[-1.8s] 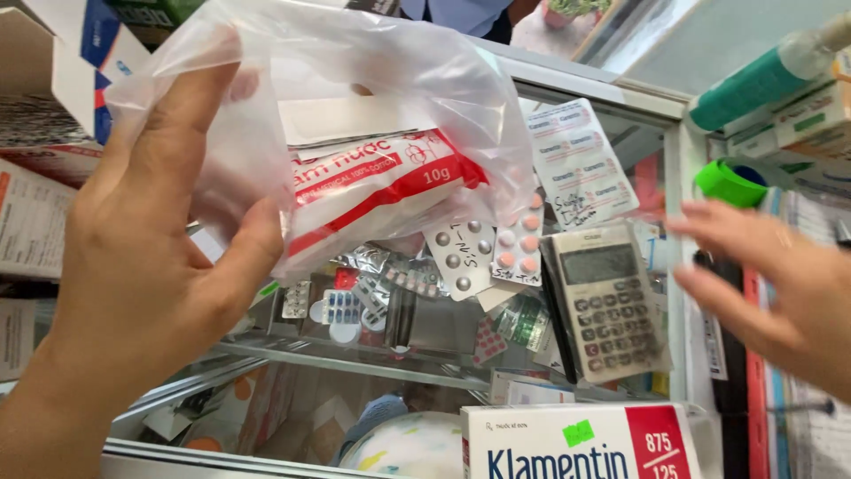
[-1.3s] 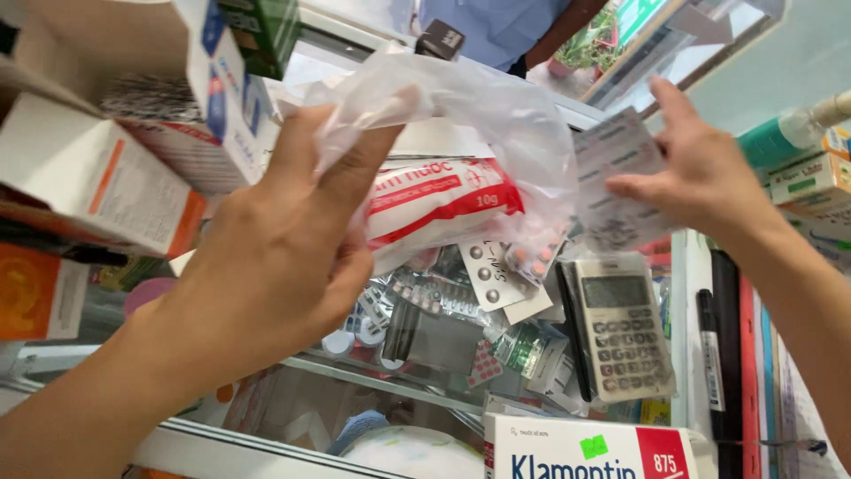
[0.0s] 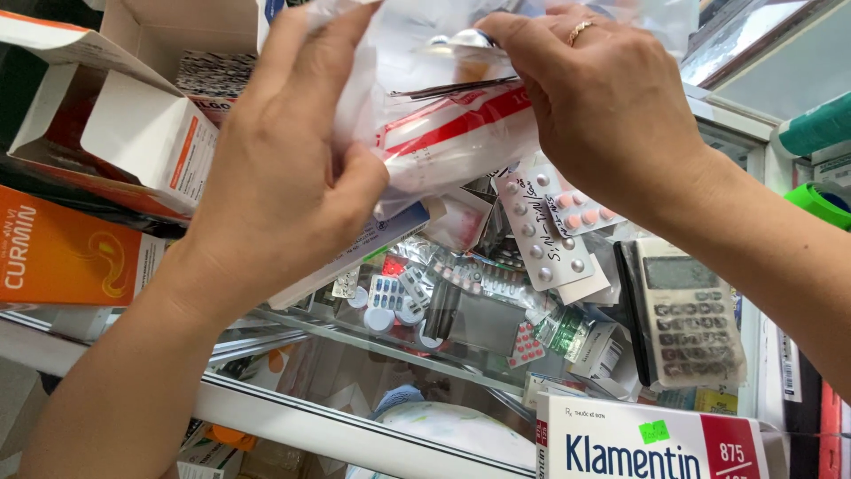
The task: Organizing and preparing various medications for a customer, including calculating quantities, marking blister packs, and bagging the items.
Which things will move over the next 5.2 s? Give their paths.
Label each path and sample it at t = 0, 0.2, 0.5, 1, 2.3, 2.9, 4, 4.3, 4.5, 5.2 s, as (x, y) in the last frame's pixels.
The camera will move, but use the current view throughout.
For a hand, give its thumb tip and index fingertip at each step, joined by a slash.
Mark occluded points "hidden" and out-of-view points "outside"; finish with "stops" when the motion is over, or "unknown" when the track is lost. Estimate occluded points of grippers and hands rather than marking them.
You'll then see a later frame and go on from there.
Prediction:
clear plastic bag with red-and-white cotton pack: (445, 100) (438, 90) (430, 86) (468, 74) (475, 109) (505, 114) (501, 114) (493, 116) (495, 113) (455, 102)
large blue-and-silver blister pack: (465, 51) (460, 38) (463, 54) (468, 81) hidden (749, 182) (780, 194) stops
left hand: (357, 145)/(363, 9) (329, 116)/outside (320, 102)/outside (335, 111)/outside (419, 213)/(476, 81) (402, 163)/outside (399, 159)/(431, 6) (401, 158)/(431, 5) (404, 156)/(435, 6) (338, 135)/outside
right hand: (515, 57)/(495, 33) (534, 37)/(515, 20) (501, 64)/(488, 21) (496, 198)/(497, 188) (534, 116)/(526, 82) (798, 230)/(807, 225) (754, 270)/(709, 233) (758, 256)/(746, 221) (752, 254)/(748, 221) (751, 250)/(743, 221)

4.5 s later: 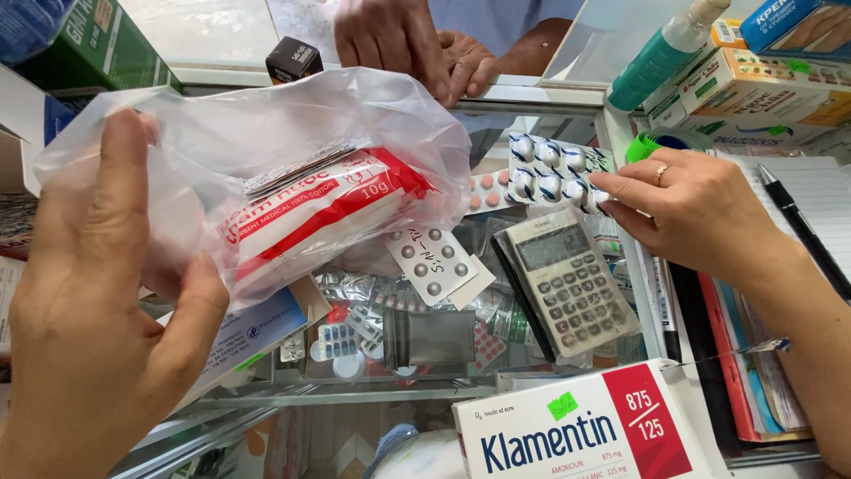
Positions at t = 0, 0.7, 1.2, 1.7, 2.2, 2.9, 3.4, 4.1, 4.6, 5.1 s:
clear plastic bag with red-and-white cotton pack: (275, 180) (242, 177) (243, 187) (260, 181) (267, 181) (249, 178) (255, 180) (261, 178) stops
left hand: (201, 249)/(127, 116) (120, 252)/(31, 105) (135, 255)/(36, 101) (151, 255)/(64, 109) (156, 255)/(70, 114) (153, 250)/(70, 109) (164, 249)/(84, 108) (169, 249)/(95, 109) (169, 252)/(97, 115) (167, 250)/(93, 108)
right hand: (613, 208)/(599, 179) (610, 205)/(593, 181) (537, 228)/(465, 190) (515, 278)/(432, 251) (515, 276)/(435, 255) (506, 275)/(436, 252) (531, 252)/(474, 210) (562, 233)/(494, 175) (564, 239)/(492, 184) (557, 259)/(461, 237)

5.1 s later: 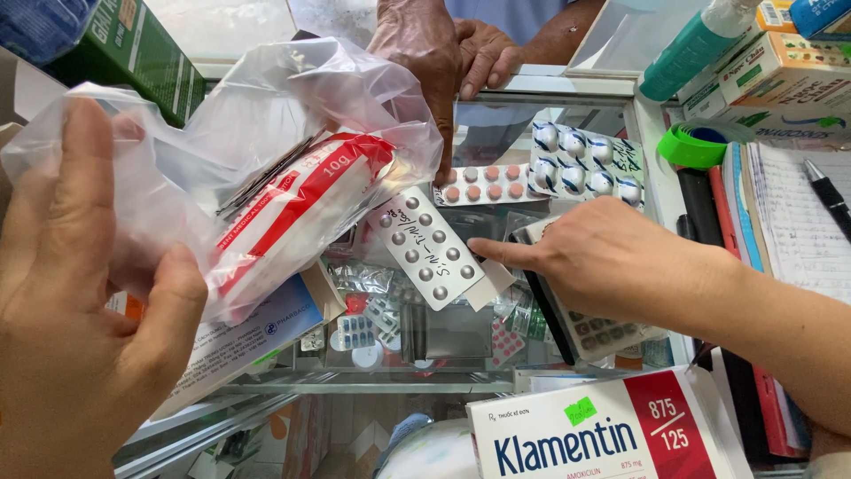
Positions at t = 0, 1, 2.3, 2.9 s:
silver blister pack with black handwriting: (427, 247) (429, 241) (440, 252) (446, 259)
left hand: (165, 245)/(82, 104) (175, 251)/(78, 117) (167, 252)/(90, 118) (174, 253)/(121, 145)
right hand: (568, 257)/(469, 232) (531, 272)/(448, 253) (535, 280)/(458, 263) (633, 162)/(615, 122)

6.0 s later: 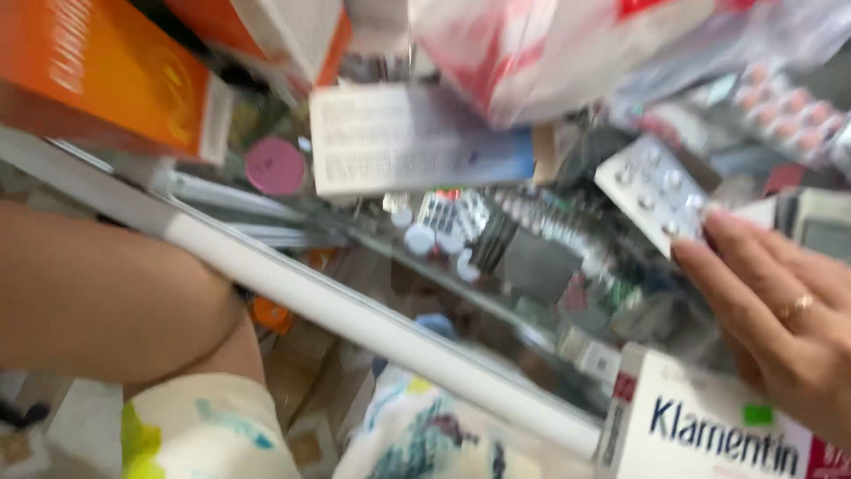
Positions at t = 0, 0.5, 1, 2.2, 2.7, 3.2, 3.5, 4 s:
silver blister pack with black handwriting: (658, 194) (648, 213) (664, 264) (547, 310) stops
shiny foil pouch: hidden hidden hidden (798, 225) (728, 257) (714, 252) (702, 238) (724, 232)
right hand: (714, 299)/(682, 248) (694, 311)/(668, 255) (723, 375)/(700, 297) outside (754, 273)/(748, 266) (754, 270)/(739, 279) (801, 241)/(764, 241) (774, 243)/(749, 254)

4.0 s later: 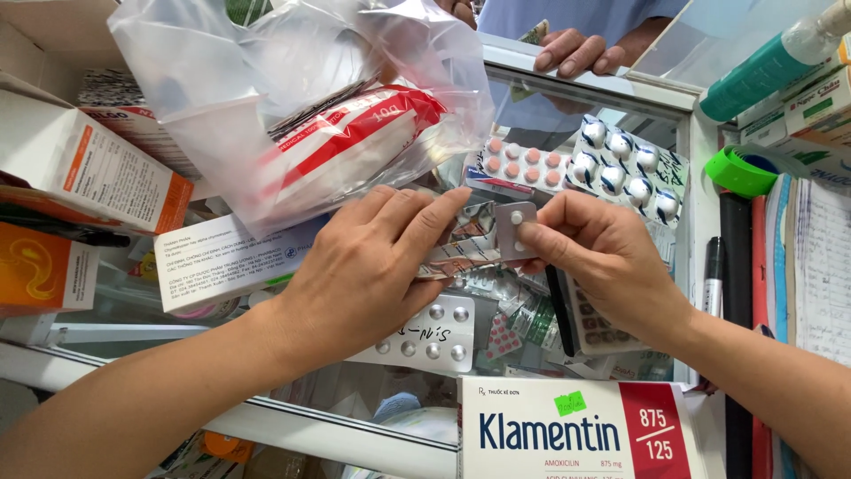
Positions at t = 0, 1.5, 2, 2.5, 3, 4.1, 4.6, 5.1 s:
silver blister pack with black handwriting: (412, 334) (412, 334) (412, 334) (412, 334) (412, 334) (388, 347) (389, 362) (389, 362)
shiny foil pouch: (459, 241) (440, 245) (433, 235) (390, 206) (390, 227) (391, 236) (394, 236) (402, 229)
grey blister pack of small white tablets: (513, 230) (511, 235) (525, 214) (487, 213) (453, 230) stops
grey blister pack of small white tablets: hidden hidden (526, 256) (489, 244) (464, 270) stops
left hand: (445, 276)/(456, 186) (429, 291)/(453, 176) (414, 283)/(443, 162) (384, 253)/(389, 109) (401, 289)/(398, 151) (401, 294)/(405, 165) (399, 284)/(397, 154) (396, 285)/(402, 163)
right hand: (533, 234)/(530, 246) (545, 219)/(534, 209) (588, 188)/(573, 180) (547, 203)/(543, 160) (438, 374)/(440, 288) (454, 360)/(451, 290) (474, 248)/(465, 220) (476, 245)/(474, 226)

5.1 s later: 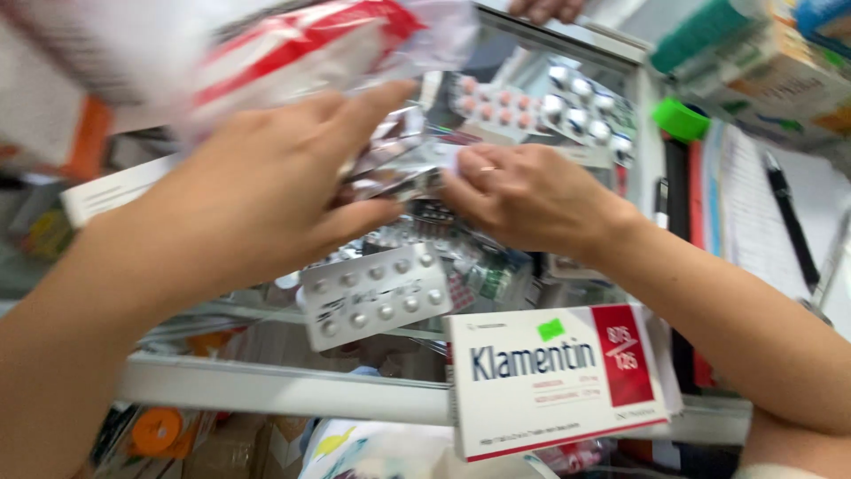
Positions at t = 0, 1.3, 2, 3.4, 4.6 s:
shiny foil pouch: (399, 157) (389, 163) (404, 189) (389, 250) (371, 203)
grey blister pack of small white tablets: (457, 150) (457, 150) (457, 150) (435, 146) (517, 242)
left hand: (393, 217)/(398, 84) (393, 222)/(408, 96) (374, 231)/(400, 109) (356, 285)/(410, 211) (376, 262)/(400, 142)
right hand: (463, 187)/(461, 166) (479, 194)/(484, 177) (623, 210)/(611, 167) (475, 149)/(479, 129) (564, 255)/(507, 270)

